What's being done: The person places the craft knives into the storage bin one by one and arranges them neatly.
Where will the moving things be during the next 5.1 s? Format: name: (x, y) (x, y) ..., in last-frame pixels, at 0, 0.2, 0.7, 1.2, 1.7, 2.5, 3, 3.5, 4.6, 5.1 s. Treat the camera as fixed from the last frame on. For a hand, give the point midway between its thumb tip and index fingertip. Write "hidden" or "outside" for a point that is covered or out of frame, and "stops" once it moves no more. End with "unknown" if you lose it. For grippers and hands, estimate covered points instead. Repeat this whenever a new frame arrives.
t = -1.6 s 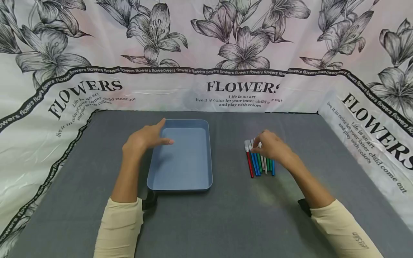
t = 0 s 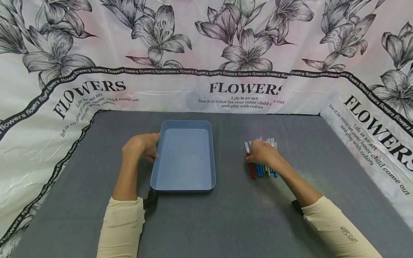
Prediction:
red craft knife: (250, 161) (249, 161) (249, 153) (236, 148) (207, 147) (172, 163) (163, 172) stops
right hand: (254, 159) (254, 159) (255, 153) (244, 150) (215, 148) (178, 162) (169, 168) (168, 170) (186, 149) (221, 137)

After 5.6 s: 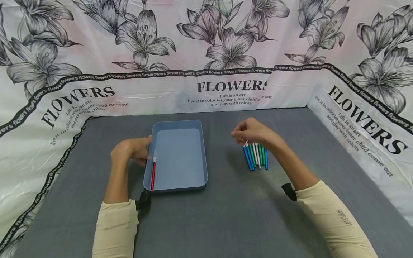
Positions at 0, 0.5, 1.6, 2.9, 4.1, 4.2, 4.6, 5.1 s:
blue craft knife: (247, 155) (247, 155) (245, 154) (237, 149) (176, 156) (173, 160) (162, 172) (155, 171)
right hand: (235, 137) (248, 144) (249, 154) (243, 150) (183, 158) (180, 162) (169, 168) (164, 166)

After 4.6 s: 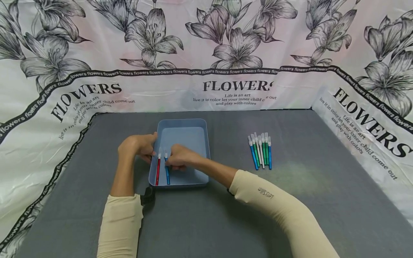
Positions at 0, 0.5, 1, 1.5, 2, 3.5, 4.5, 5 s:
right hand: (174, 165) (169, 164) (168, 165) (175, 161) (185, 151) (253, 149) stops

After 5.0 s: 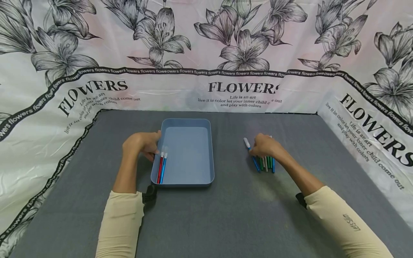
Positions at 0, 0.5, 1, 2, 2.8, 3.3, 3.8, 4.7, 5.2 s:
blue craft knife: (252, 155) (246, 149) (237, 148) (205, 146) (180, 158) (175, 167) (167, 167) stops
right hand: (257, 153) (252, 151) (243, 150) (213, 149) (189, 159) (181, 164) (176, 164) (175, 163) (184, 156)

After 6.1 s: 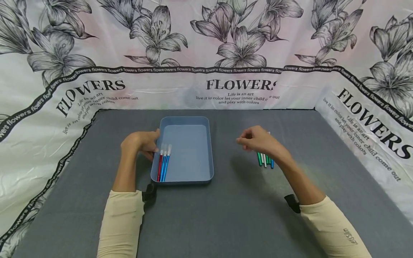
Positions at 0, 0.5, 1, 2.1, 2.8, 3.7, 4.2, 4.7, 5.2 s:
blue craft knife: (272, 153) (272, 153) (271, 152) (274, 156) (271, 147) (203, 151) (183, 160) (175, 163) (169, 165)
right hand: (242, 144) (272, 147) (279, 153) (277, 156) (279, 150) (212, 152) (192, 159) (180, 161) (178, 164)

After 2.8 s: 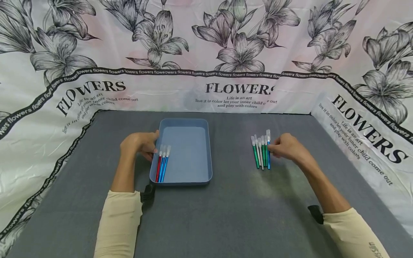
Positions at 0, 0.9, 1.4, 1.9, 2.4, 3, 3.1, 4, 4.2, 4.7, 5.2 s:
blue craft knife: (268, 149) (202, 152) (182, 161) (174, 164) (168, 166) stops
green craft knife: (255, 152) (255, 152) (255, 152) (255, 152) (255, 152) (255, 152) (255, 152) (255, 152) (257, 153) (257, 153) (249, 144)
right hand: (276, 152) (212, 153) (191, 160) (179, 162) (177, 165) (220, 126) (235, 122) (257, 152) (256, 151) (258, 151) (252, 143)

